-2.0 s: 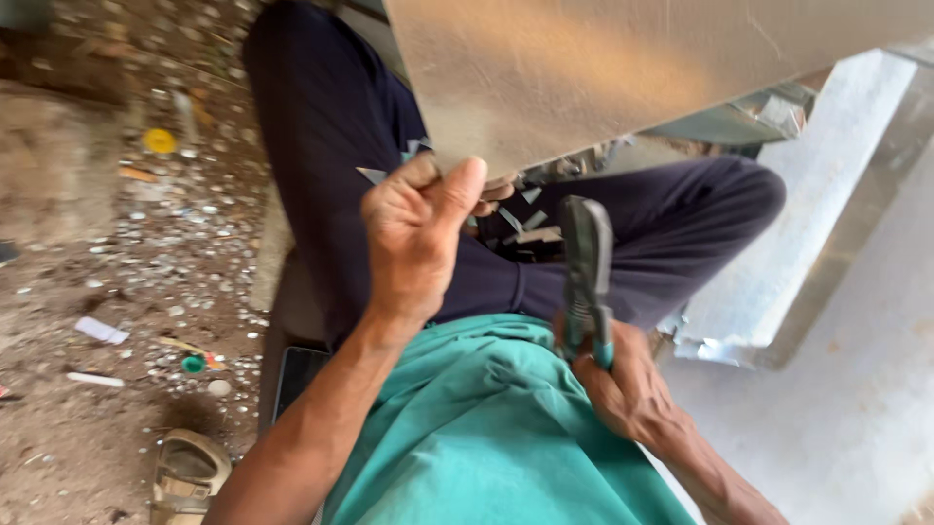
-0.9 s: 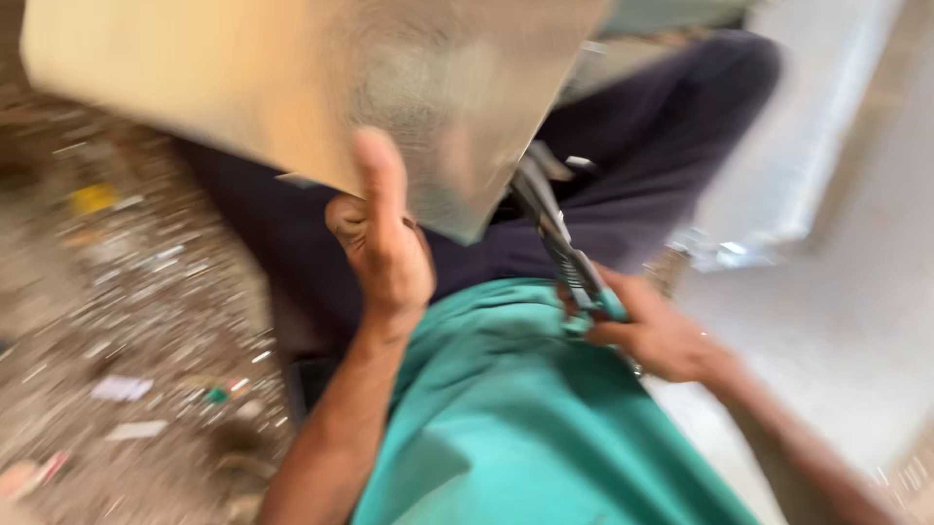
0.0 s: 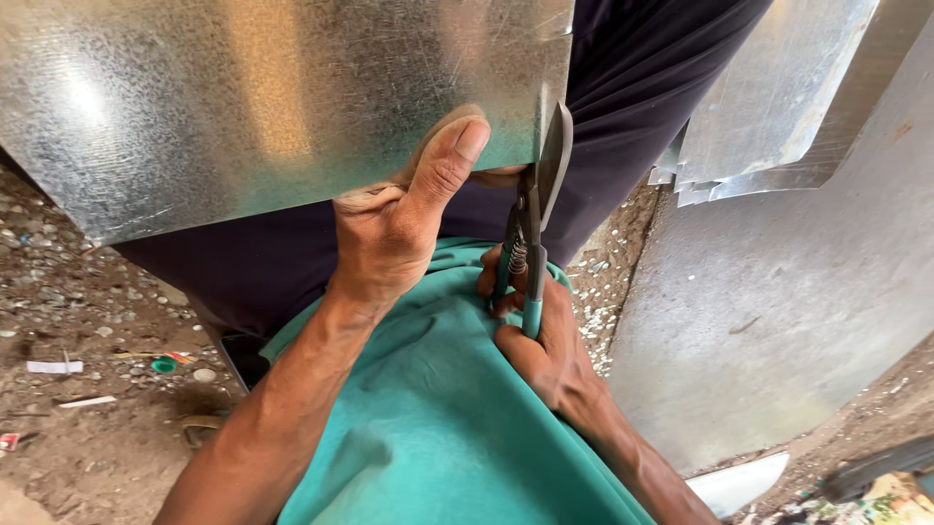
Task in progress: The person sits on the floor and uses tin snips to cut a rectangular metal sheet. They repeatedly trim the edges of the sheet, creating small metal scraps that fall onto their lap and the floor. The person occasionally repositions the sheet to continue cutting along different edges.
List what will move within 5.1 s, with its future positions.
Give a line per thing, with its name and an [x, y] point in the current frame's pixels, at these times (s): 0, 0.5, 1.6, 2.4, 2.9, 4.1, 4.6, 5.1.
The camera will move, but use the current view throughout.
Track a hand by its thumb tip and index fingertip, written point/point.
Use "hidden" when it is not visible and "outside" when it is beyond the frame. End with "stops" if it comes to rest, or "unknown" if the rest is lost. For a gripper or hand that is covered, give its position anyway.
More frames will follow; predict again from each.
tin snips with teal handles: [533, 216] [548, 209] [516, 244] [396, 206] [391, 245] [483, 217] [570, 216] [537, 217]
rectangular galvanized metal sheet: [299, 88] [296, 93] [99, 131] [110, 102] [171, 97] [54, 69] [223, 87] [271, 96]
left hand: [468, 158]/[468, 128] [476, 191]/[484, 159] [216, 272]/[207, 249] [148, 265]/[79, 181] [212, 225]/[155, 154] [192, 219]/[201, 192] [355, 203]/[358, 169] [457, 159]/[472, 141]
right hand: [522, 337]/[498, 270] [518, 325]/[499, 278] [543, 331]/[516, 303] [470, 299]/[448, 270] [432, 363]/[391, 305] [506, 310]/[500, 305] [544, 331]/[520, 287] [526, 329]/[504, 293]

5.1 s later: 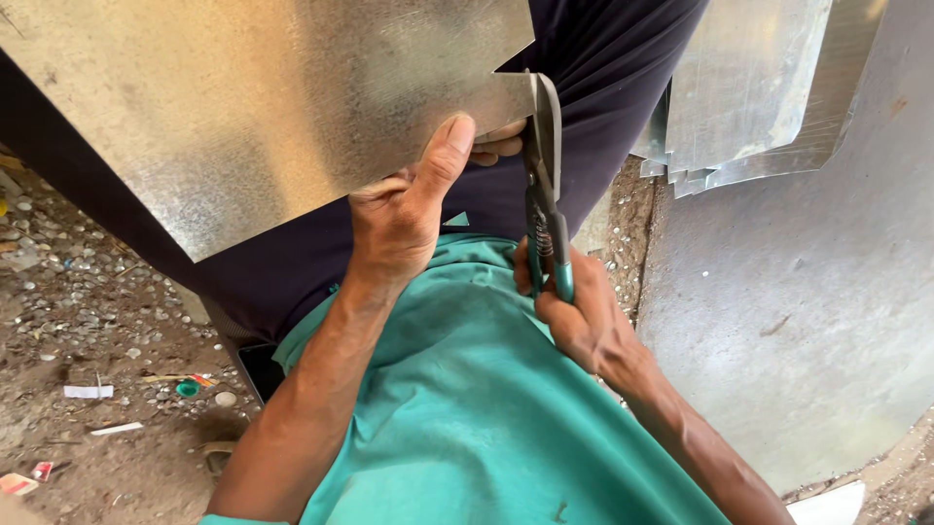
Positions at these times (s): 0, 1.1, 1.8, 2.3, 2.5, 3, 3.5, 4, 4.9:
tin snips with teal handles: [544, 193] [540, 242] [437, 247] [485, 254] [524, 246] [464, 227] [379, 201] [430, 190] [411, 191]
rectangular galvanized metal sheet: [285, 95] [248, 14] [382, 48] [320, 16] outside outside [112, 39] outside [240, 72]
left hand: [463, 136]/[475, 118] [199, 223]/[209, 192] [295, 254]/[244, 236] outside [442, 58]/outside outside [103, 288]/[55, 279] outside [182, 206]/[197, 177]
right hand: [547, 303]/[521, 272] [549, 325]/[540, 303] [505, 328]/[487, 313] [545, 322]/[543, 321] [550, 320]/[547, 322] [522, 294]/[516, 287] [484, 271]/[441, 233] [519, 208]/[522, 209] [492, 292]/[458, 269]

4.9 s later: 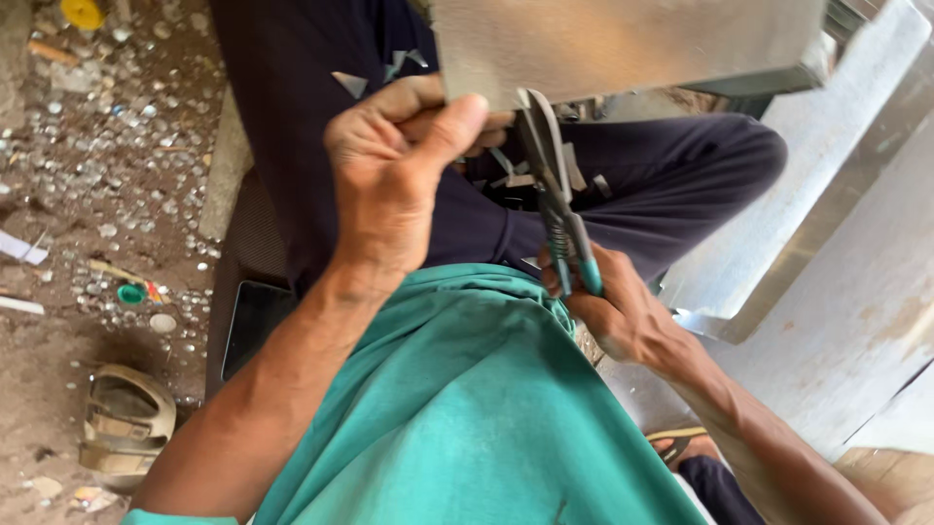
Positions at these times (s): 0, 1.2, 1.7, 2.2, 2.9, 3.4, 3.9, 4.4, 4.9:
tin snips with teal handles: [553, 197] [631, 219] [622, 225] [561, 197] [540, 186] [602, 220] [651, 218] [659, 224] [642, 232]
rectangular galvanized metal sheet: [620, 44] [572, 19] [585, 17] [592, 11] [578, 1] outside outside outside outside
left hand: [473, 108]/[484, 92] [689, 108]/[689, 83] [734, 77]/[731, 56] [501, 121]/[478, 16] [482, 116]/[472, 14] [501, 78]/[509, 63] [738, 135]/[734, 116] [752, 138]/[745, 131] [702, 103]/[712, 109]
right hand: [583, 309]/[555, 279] [588, 308]/[576, 268] [577, 315]/[565, 299] [589, 318]/[532, 241] [560, 277]/[547, 271] [582, 313]/[566, 285] [580, 292]/[588, 230] [623, 287]/[626, 272] [593, 306]/[584, 291]

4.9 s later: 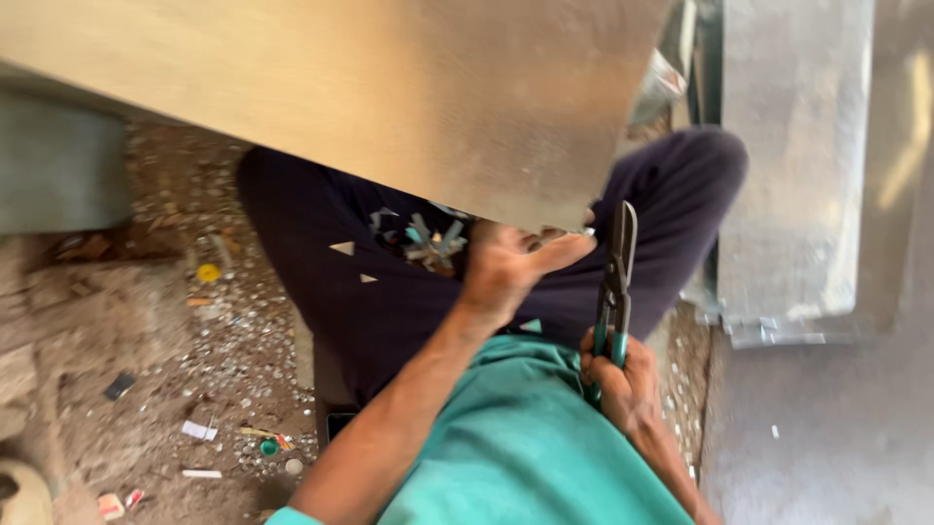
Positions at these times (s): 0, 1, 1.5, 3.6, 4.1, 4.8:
tin snips with teal handles: [616, 289] [571, 314] [553, 235] [575, 327] [514, 300] [479, 285]
rectangular galvanized metal sheet: [394, 80] [685, 32] [921, 358] [793, 252] stops
rectangular galvanized metal sheet: hidden outside hidden [496, 53] [438, 169] [473, 134]
left hand: [541, 197]/[558, 195] [746, 125]/[754, 95] [894, 305]/[861, 302] [239, 70]/[238, 87] [392, 235]/[387, 215] outside/[890, 464]
right hand: [600, 372]/[586, 361] [559, 395]/[552, 391] [590, 322]/[596, 313] [566, 408]/[549, 395] [553, 386]/[530, 354] [560, 339]/[560, 309]

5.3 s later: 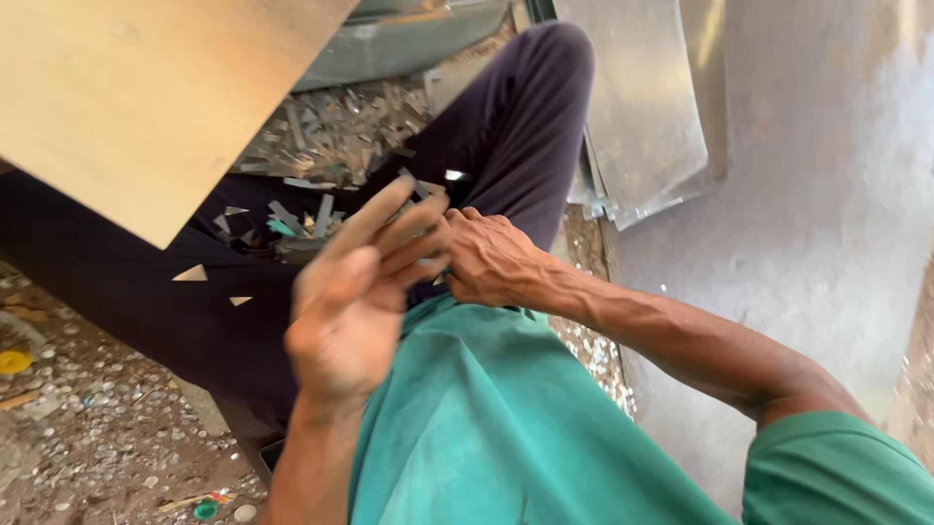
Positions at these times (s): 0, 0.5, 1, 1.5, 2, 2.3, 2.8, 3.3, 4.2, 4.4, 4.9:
tin snips with teal handles: [420, 197] [502, 268] [588, 278] [550, 234] [420, 265] [314, 256] [332, 251] [424, 196] [424, 192] [430, 195] [465, 186]
rectangular galvanized metal sheet: [146, 88] [146, 88] [146, 88] [52, 113] [91, 97] [65, 90] [87, 101] [94, 164] [166, 173] [110, 155] [10, 159]
left hand: [361, 263]/[397, 192] [353, 216]/[360, 215] [361, 206]/[363, 199] outside/[105, 195] [112, 241]/[109, 219] [101, 258]/[73, 225] [95, 255]/[109, 252] [281, 149]/[298, 162] [339, 150]/[330, 139] [273, 115]/[277, 101] [214, 150]/[220, 155]
right hand: [450, 264]/[439, 241] [529, 321]/[529, 319] [580, 345]/[570, 331] [538, 315]/[521, 310] [481, 346]/[427, 315] [385, 340]/[345, 321] [391, 309]/[372, 312] [445, 277]/[402, 233] [444, 277]/[428, 269] [473, 236]/[464, 210] [483, 276]/[455, 266]

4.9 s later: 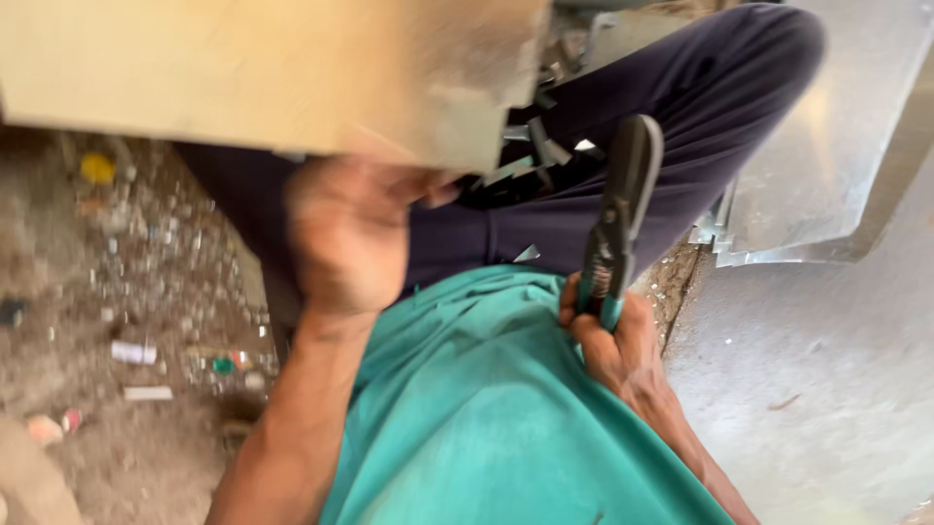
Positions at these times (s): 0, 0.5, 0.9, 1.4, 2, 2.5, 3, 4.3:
tin snips with teal handles: [617, 226] [590, 217] [596, 203] [522, 286] [447, 243] [565, 281] [415, 252] [534, 262]
rectangular galvanized metal sheet: [270, 73] [387, 78] [387, 87] [294, 129] [313, 128] [350, 119] [429, 78] outside
left hand: [438, 121]/[437, 126] [581, 133]/[577, 110] [590, 133]/[587, 115] [221, 204]/[219, 203] [274, 271]/[216, 202] [295, 228]/[293, 190] [265, 203]/[240, 176] [163, 173]/[163, 139]
right hand: [589, 323]/[564, 298] [558, 335]/[537, 292] [566, 306]/[553, 291] [571, 377]/[514, 322] [512, 320]/[507, 307] [593, 365]/[557, 321] [468, 348]/[424, 294] [573, 334]/[559, 331]

